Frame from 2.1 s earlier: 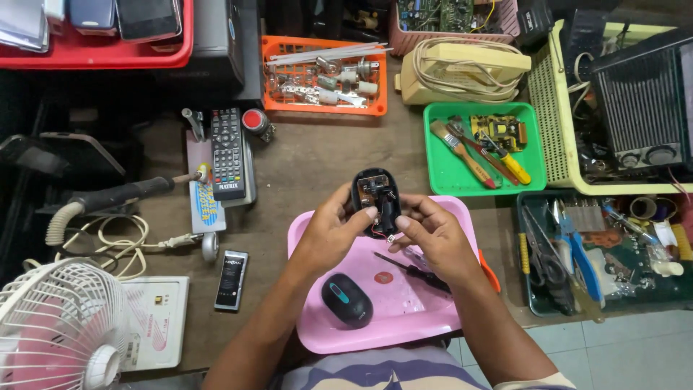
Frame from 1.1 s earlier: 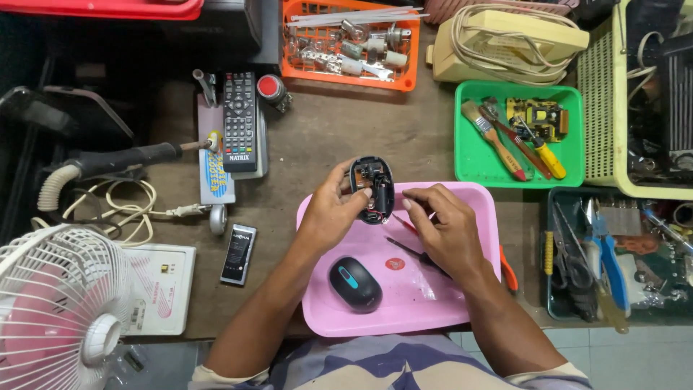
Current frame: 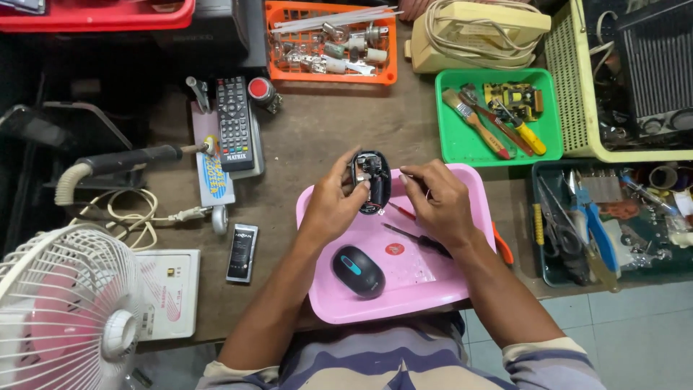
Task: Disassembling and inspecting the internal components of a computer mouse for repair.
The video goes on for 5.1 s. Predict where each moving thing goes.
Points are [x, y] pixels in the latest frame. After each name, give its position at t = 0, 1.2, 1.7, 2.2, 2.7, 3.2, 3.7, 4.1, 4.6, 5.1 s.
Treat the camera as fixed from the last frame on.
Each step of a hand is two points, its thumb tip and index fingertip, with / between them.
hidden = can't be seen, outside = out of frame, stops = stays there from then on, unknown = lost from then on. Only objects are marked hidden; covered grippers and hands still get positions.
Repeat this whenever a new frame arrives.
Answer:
open black mouse base with circuit board: [370, 182] [383, 196] [388, 207] [389, 207] [376, 195] [374, 195] [374, 201] [376, 207] stops
red tester screwdriver with clear handle: [410, 216] [410, 216] [410, 216] [410, 216] [410, 216] [422, 219] [434, 213] [439, 196] [431, 195] [430, 197]
left hand: [366, 184]/[361, 148] [377, 199]/[381, 161] [378, 203]/[392, 171] [382, 203]/[393, 174] [367, 191]/[372, 161] [360, 198]/[366, 156] [361, 198]/[367, 169] [366, 204]/[373, 180] [365, 205]/[375, 180] [367, 207]/[379, 181]
right hand: [404, 176]/[401, 168] [400, 189]/[393, 189] [389, 195]/[387, 191] [412, 189]/[409, 179] [491, 204]/[491, 198] [428, 228]/[432, 220] [438, 225]/[443, 219] [447, 208]/[445, 198] [441, 206]/[437, 197] [439, 208]/[434, 198]

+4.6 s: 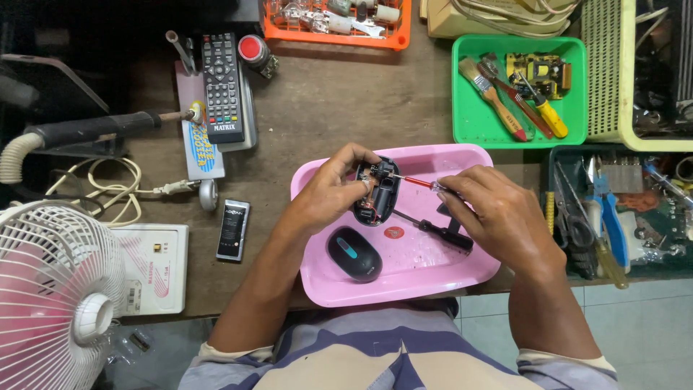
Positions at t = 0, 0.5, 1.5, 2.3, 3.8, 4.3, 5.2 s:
red tester screwdriver with clear handle: [435, 186] [434, 187] [424, 187] [418, 190] [426, 192] [434, 194] [427, 190]
left hand: [363, 186]/[375, 159] [365, 189]/[379, 162] [370, 187]/[379, 162] [373, 183]/[380, 166] [376, 183]/[384, 168] [373, 180]/[382, 166] [371, 175]/[378, 160]
right hand: [445, 194]/[442, 183] [443, 195]/[438, 184] [431, 190]/[425, 182] [422, 193]/[418, 184] [430, 197]/[425, 185] [440, 195]/[429, 186] [430, 195]/[432, 187]

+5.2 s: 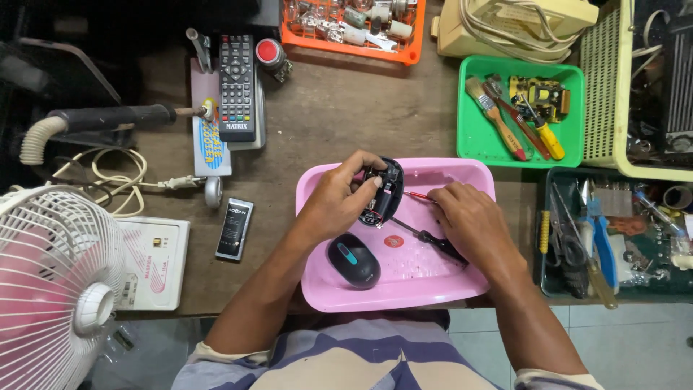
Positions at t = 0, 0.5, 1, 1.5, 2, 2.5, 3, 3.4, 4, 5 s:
open black mouse base with circuit board: [380, 192] [391, 197] [391, 203] [390, 198] [400, 191] [405, 186] [404, 184] [403, 183] [408, 187] [396, 187]
left hand: [376, 183]/[384, 168] [386, 191]/[393, 178] [387, 195]/[395, 185] [383, 191]/[385, 151] [387, 206]/[381, 159] [390, 206]/[377, 193] [393, 200]/[384, 198] [387, 204]/[387, 200] [384, 199]/[393, 186] [388, 189]/[386, 164]
right hand: [431, 206]/[433, 198] [408, 198]/[415, 168] [397, 200]/[400, 177] [410, 191]/[408, 158] [422, 184]/[423, 156] [425, 180]/[431, 151] [424, 180]/[430, 150] [425, 181]/[429, 151] [428, 184]/[431, 153] [403, 191]/[414, 173]

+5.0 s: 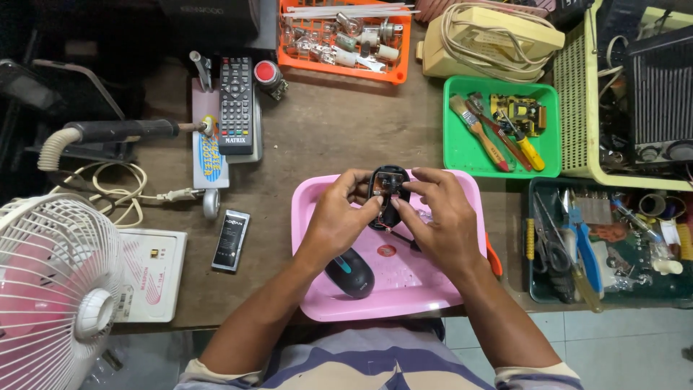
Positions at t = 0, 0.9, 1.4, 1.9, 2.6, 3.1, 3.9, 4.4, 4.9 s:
open black mouse base with circuit board: [388, 197] [378, 193] [378, 191] [366, 189] [384, 194] [385, 197] [389, 200] [386, 225] [388, 233]
left hand: [380, 199]/[377, 175] [373, 198]/[369, 168] [370, 194]/[369, 168] [364, 192]/[361, 165] [380, 196]/[376, 169] [381, 199]/[379, 173] [381, 201]/[384, 175] [381, 228]/[385, 198] [381, 233]/[385, 206]
right hand: [394, 200]/[404, 183] [408, 204]/[414, 203] [506, 319]/[484, 283] [433, 309]/[391, 267] [392, 183]/[385, 156] [389, 183]/[385, 154] [399, 168]/[391, 153] [394, 213]/[383, 187] [396, 214]/[384, 200]

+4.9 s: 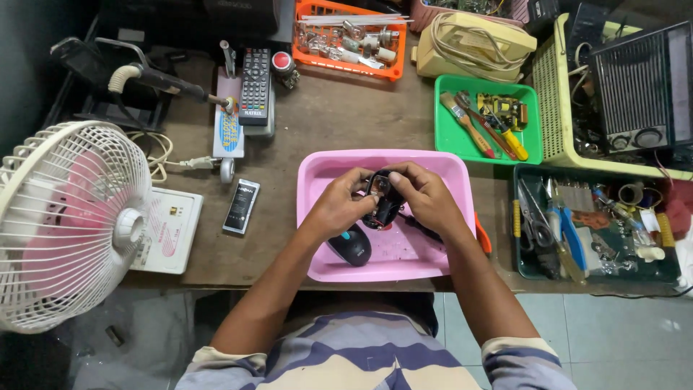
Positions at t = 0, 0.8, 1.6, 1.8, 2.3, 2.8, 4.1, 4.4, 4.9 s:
open black mouse base with circuit board: [383, 199] [381, 197] [387, 179] [391, 177] [389, 190] stops
left hand: [377, 200]/[381, 177] [377, 196]/[379, 175] [383, 179]/[387, 158] [386, 177]/[392, 157] [381, 189]/[389, 170] stops
right hand: [390, 178]/[380, 169] [383, 190]/[381, 162] [400, 165]/[391, 148] [404, 161]/[394, 147] [404, 171]/[393, 162] [397, 173]/[388, 162] [390, 188]/[387, 162] [395, 176]/[388, 164] [402, 166]/[389, 164]

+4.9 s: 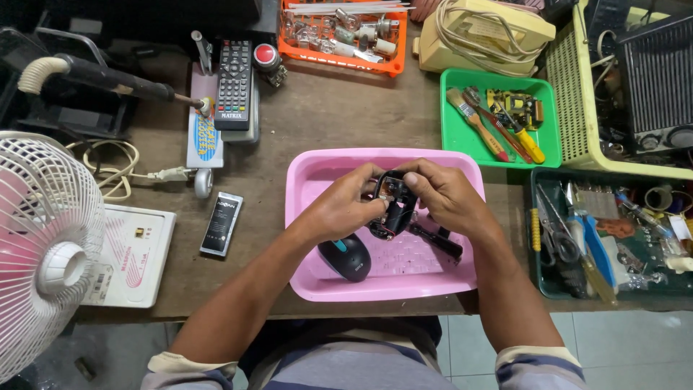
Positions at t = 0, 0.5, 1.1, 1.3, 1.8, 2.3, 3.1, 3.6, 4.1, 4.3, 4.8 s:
right hand: [407, 175]/[392, 173] [396, 191]/[391, 172] [397, 193]/[391, 173] [398, 189]/[393, 175] [393, 200]/[391, 176] [408, 172]/[392, 172] [399, 183]/[390, 169] [401, 184]/[398, 183] [394, 198]/[396, 179] [403, 181]/[399, 182] [406, 177]/[400, 180]

